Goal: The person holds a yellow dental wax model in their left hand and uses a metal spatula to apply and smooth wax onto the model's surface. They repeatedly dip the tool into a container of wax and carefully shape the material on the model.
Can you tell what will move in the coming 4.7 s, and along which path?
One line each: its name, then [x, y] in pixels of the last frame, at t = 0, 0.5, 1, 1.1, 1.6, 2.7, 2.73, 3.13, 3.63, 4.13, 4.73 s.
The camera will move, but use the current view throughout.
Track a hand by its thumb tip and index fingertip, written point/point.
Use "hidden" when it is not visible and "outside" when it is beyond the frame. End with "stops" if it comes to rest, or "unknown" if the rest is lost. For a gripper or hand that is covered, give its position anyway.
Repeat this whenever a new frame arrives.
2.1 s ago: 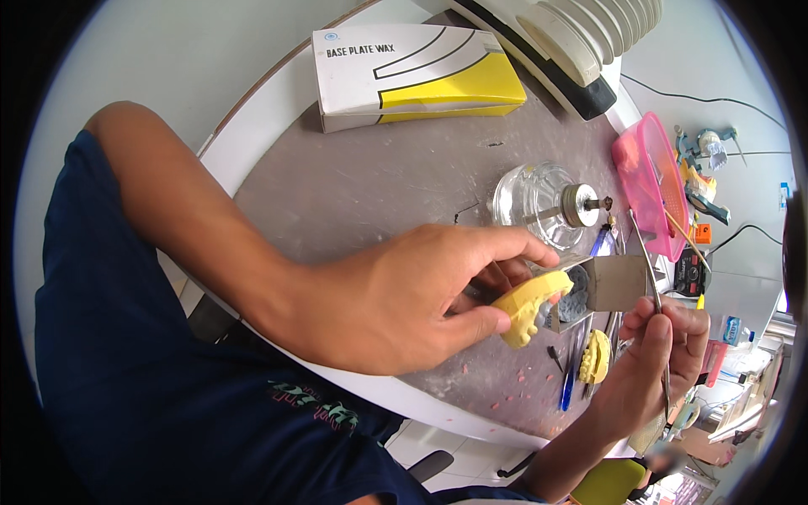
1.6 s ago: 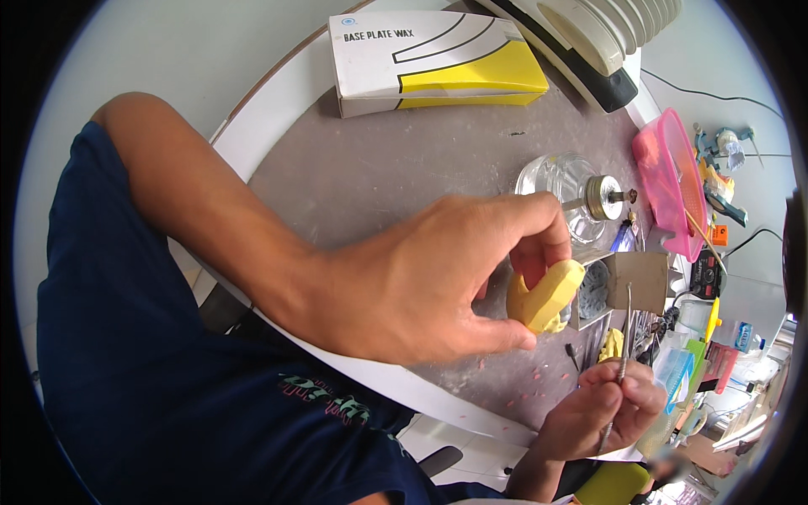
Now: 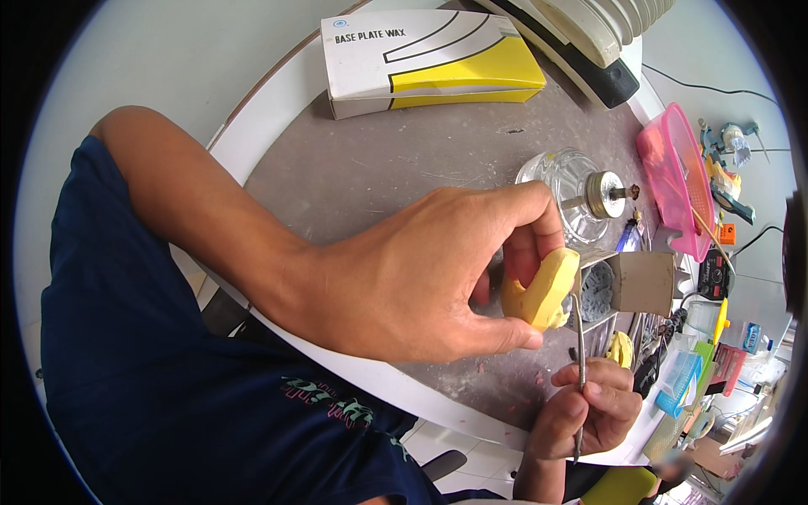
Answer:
metal wax spatula: [582, 375] [631, 372] [636, 373] [635, 374] [626, 352] [643, 340] [651, 340] [682, 300] [613, 369] [596, 366] [638, 367]
right hand: [563, 394]/[588, 387] [627, 396]/[633, 380] [629, 345]/[635, 354] [622, 339]/[630, 349] [623, 328]/[626, 337] [658, 339]/[657, 343] [669, 341]/[665, 345] [697, 292]/[689, 294] [613, 390]/[624, 376] [595, 385]/[612, 373] [644, 383]/[649, 372]

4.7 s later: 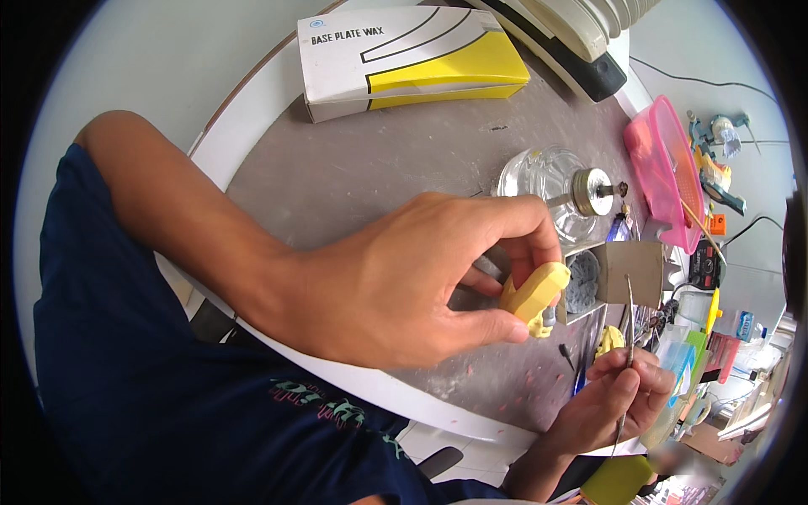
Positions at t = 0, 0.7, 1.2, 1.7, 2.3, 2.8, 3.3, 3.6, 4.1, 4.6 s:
yellow dental arch model: [535, 297] [544, 318] [554, 322] [534, 324] [513, 336] [506, 326] [503, 334] stops
metal wax spatula: [630, 362] [577, 420] [561, 416] [592, 409] [632, 368] [618, 362] [614, 344] [614, 351] [609, 344] [607, 344]
left hand: [525, 336]/[551, 273] [505, 318]/[557, 281] [524, 321]/[559, 284] [515, 312]/[574, 274] [533, 300]/[553, 301] [532, 275]/[546, 276] [530, 286]/[550, 265] [529, 285]/[546, 274] [531, 288]/[546, 272] [529, 290]/[544, 262]
right hand: [636, 378]/[641, 367] [564, 442]/[588, 425] [549, 438]/[573, 420] [561, 416]/[602, 413] [628, 366]/[637, 360] [609, 330]/[616, 336] [614, 320]/[613, 324] [612, 323]/[613, 327] [603, 320]/[606, 324] [606, 322]/[604, 327]

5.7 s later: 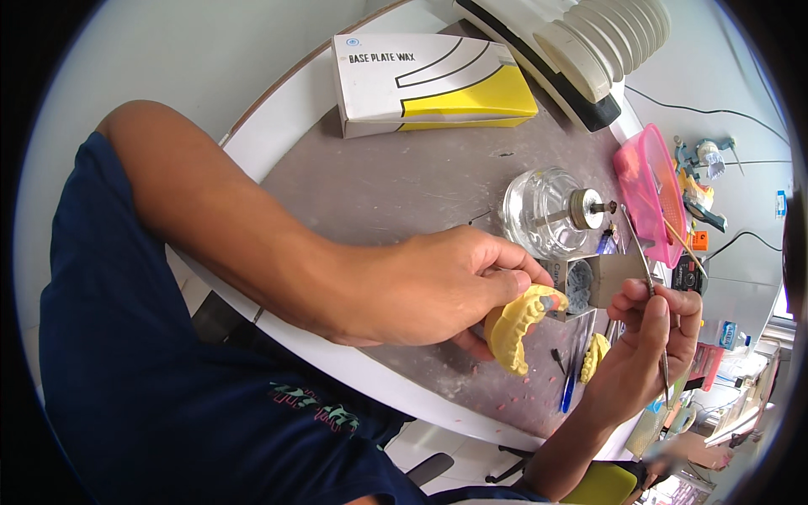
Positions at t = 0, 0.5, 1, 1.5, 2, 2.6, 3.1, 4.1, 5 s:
yellow dental arch model: [516, 322] [514, 321] [515, 321] [515, 321] [515, 322] [514, 322] [513, 322] [514, 308] [505, 293]
metal wax spatula: [655, 304] [607, 380] [577, 379] [575, 379] [573, 379] [570, 378] [568, 376] [649, 299] [593, 378]
left hand: [538, 283]/[546, 292] [544, 274]/[547, 301] [536, 273]/[547, 309] stops
right hand: [665, 296]/[659, 289] [613, 397]/[617, 385] [564, 391]/[587, 382] [561, 390]/[584, 383] [560, 388]/[581, 380] [553, 392]/[573, 382] [550, 392]/[570, 384] [653, 296]/[655, 283] [600, 404]/[610, 383]

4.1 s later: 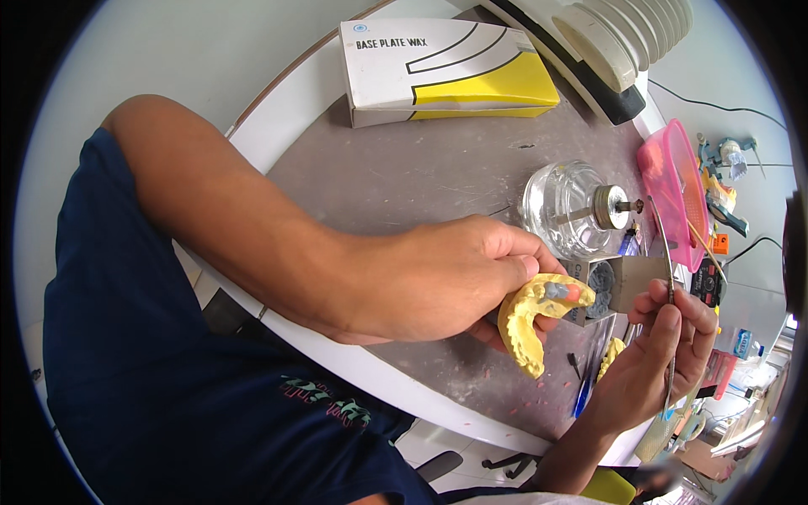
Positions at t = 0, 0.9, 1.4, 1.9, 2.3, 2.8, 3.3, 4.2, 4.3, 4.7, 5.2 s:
yellow dental arch model: [532, 312] [524, 296] [522, 297] [522, 296] [523, 294] [534, 310] [532, 307] [556, 339] [552, 350] [547, 345] [543, 340]
metal wax spatula: [672, 308] [609, 388] [600, 380] [600, 381] [618, 389] [678, 332] [672, 306] [681, 362] [659, 362] [634, 355] [631, 355]
left hand: [558, 265]/[567, 288] [589, 219]/[576, 311] [577, 222]/[567, 312] [577, 224]/[565, 313] [564, 226]/[558, 313] [556, 262]/[562, 291] [553, 266]/[562, 283] [537, 368]/[571, 317] [531, 376]/[570, 332] [519, 373]/[555, 331] [517, 366]/[554, 321]
right hand: [676, 306]/[679, 291] [614, 416]/[625, 394] [601, 400]/[615, 389] [596, 400]/[613, 388] [618, 413]/[633, 389] [688, 322]/[682, 316] [683, 310]/[682, 300] [678, 365]/[687, 355] [657, 362]/[664, 353] [626, 336]/[632, 337] [619, 332]/[625, 333]

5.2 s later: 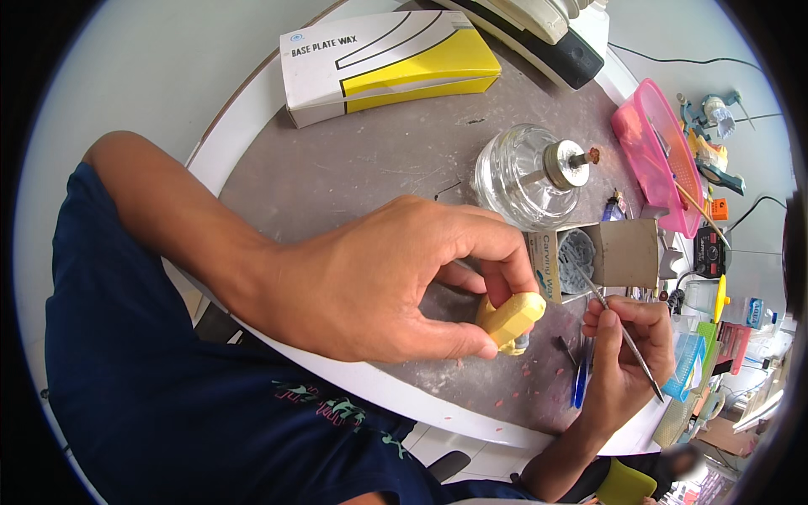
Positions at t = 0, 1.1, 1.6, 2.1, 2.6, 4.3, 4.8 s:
yellow dental arch model: [510, 321] [513, 316] [520, 296] [519, 299] [519, 303] hidden [522, 290]
metal wax spatula: [625, 333] [660, 279] [664, 343] [626, 342] [630, 336] [630, 331] [659, 320]
left hand: [482, 351]/[521, 300] [496, 348]/[528, 298] [508, 335]/[536, 275] [503, 337]/[531, 276] [503, 339]/[531, 286] unknown
right hand: [609, 310]/[615, 310] [655, 273]/[667, 266] [655, 351]/[672, 333] [608, 314]/[615, 315] [611, 309]/[617, 310] [612, 307]/[618, 307] [659, 317]/[664, 310]

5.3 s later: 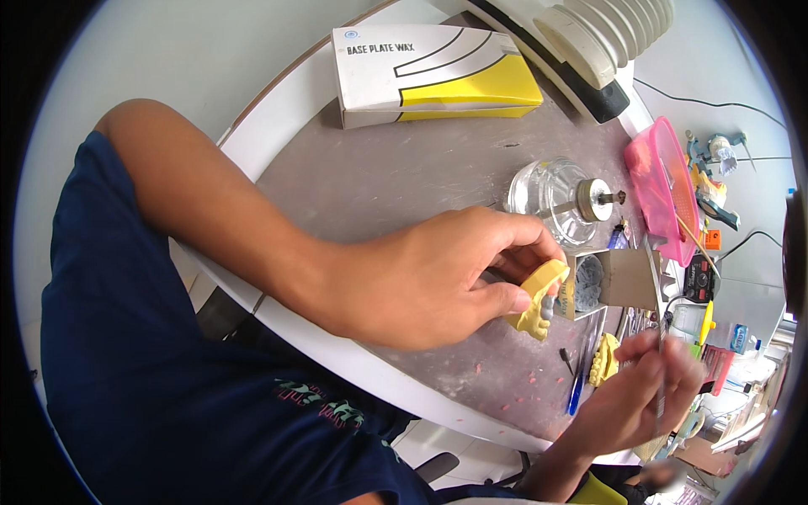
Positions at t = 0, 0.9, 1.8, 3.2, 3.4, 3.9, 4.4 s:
metal wax spatula: [662, 347] [571, 376] [569, 390] [554, 380] [555, 379] [553, 377] [649, 349]
left hand: [523, 305]/[558, 272] [523, 292]/[552, 277] [515, 293]/[560, 265] [518, 283]/[554, 276] stops
right hand: [656, 350]/[668, 336] [560, 392]/[578, 384] [558, 413]/[576, 399] [538, 394]/[560, 386] [538, 392]/[561, 385] [538, 392]/[558, 382] [645, 365]/[654, 348]

